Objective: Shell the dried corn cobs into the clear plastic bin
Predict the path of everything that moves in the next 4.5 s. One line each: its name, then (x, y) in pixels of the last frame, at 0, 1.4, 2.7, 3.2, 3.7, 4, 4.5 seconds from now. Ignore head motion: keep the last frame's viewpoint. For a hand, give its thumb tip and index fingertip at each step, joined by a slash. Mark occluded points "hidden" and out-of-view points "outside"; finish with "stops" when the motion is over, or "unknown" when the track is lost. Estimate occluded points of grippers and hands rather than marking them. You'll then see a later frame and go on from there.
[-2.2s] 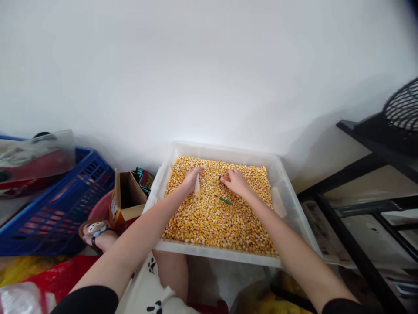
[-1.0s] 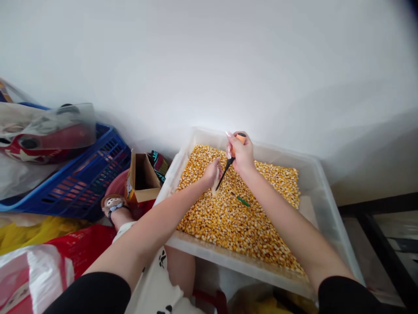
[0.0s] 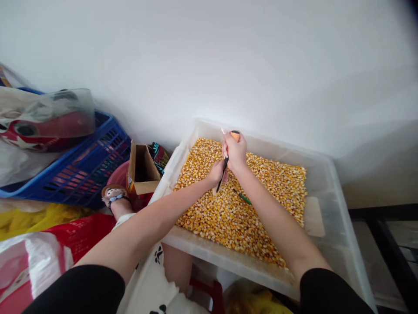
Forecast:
orange-handled screwdriver: (227, 160) (234, 162) (224, 164) (223, 167) (222, 169) (228, 164) (231, 162)
right hand: (226, 131)/(229, 138) (239, 134)/(242, 141) (223, 136)/(226, 144) (221, 137)/(226, 146) (215, 146)/(220, 152) (229, 135)/(232, 143) (237, 133)/(238, 140)

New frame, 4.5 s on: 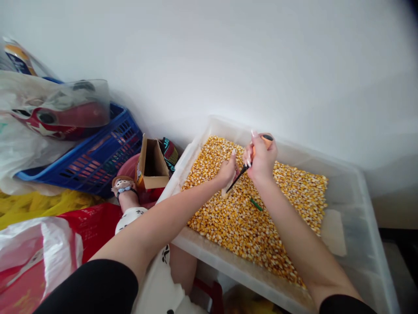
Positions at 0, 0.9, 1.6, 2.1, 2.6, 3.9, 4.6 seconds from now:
pale corn cob: (228, 184) (226, 187) (227, 188) (231, 181) (231, 186) (232, 173) (242, 163)
orange-handled screwdriver: (248, 164) (239, 165) (244, 166) (247, 168) (249, 169) (250, 164) hidden
left hand: (235, 152)/(239, 171) (234, 154)/(236, 172) (236, 158)/(237, 164) (241, 162)/(244, 169) (246, 166)/(243, 172) (237, 152)/(237, 161) (231, 145)/(232, 145)
right hand: (259, 132)/(257, 141) (240, 132)/(242, 138) unknown

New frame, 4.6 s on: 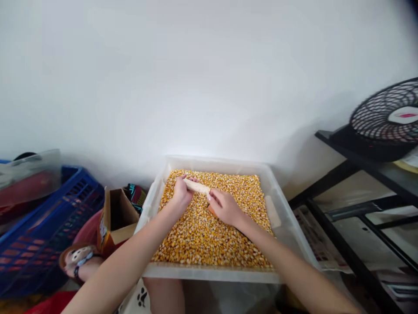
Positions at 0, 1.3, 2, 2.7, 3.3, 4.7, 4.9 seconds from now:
pale corn cob: (197, 187) (215, 186) (220, 185) stops
left hand: (188, 176)/(188, 176) (216, 186)/(215, 188) (220, 188)/(219, 190) (219, 185)/(219, 186) stops
right hand: (211, 197)/(211, 203) (227, 183)/(229, 190) (231, 182)/(232, 190) (236, 177)/(235, 185) (232, 182)/(233, 189) stops

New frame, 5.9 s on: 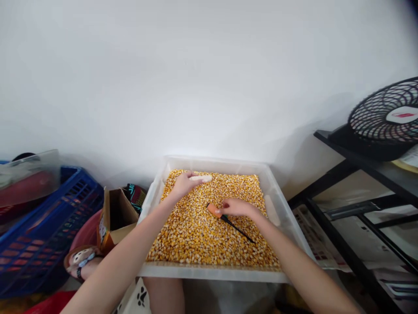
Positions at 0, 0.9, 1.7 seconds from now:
pale corn cob: (201, 179) (205, 184) (205, 188)
orange-handled screwdriver: (226, 220) (232, 176) (211, 169)
left hand: (204, 182)/(199, 180) (205, 166)/(206, 173) (208, 168)/(209, 179)
right hand: (218, 211)/(225, 210) (226, 164)/(226, 160) (209, 154)/(212, 154)

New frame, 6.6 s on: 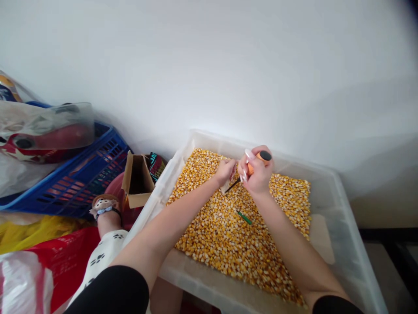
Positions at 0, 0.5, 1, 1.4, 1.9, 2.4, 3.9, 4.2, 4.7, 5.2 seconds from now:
pale corn cob: (226, 185) (226, 185) (226, 185) (226, 184) (225, 186) (226, 185) hidden hidden (216, 199) hidden
orange-handled screwdriver: (248, 172) (248, 170) (248, 168) (245, 173) (239, 174) (252, 165) (263, 198) (248, 230) (242, 231) (260, 200)

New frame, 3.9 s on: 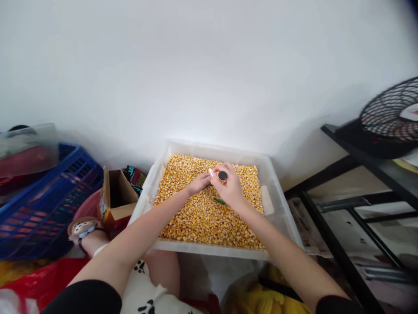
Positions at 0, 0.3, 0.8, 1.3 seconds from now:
orange-handled screwdriver: (221, 176) (218, 202) (215, 206) (225, 183)
left hand: (217, 177)/(218, 179) (214, 177)/(214, 183) (199, 193)/(197, 199) unknown
right hand: (211, 176)/(213, 177) (221, 210)/(222, 209) (219, 210)/(223, 217) (225, 188)/(225, 195)

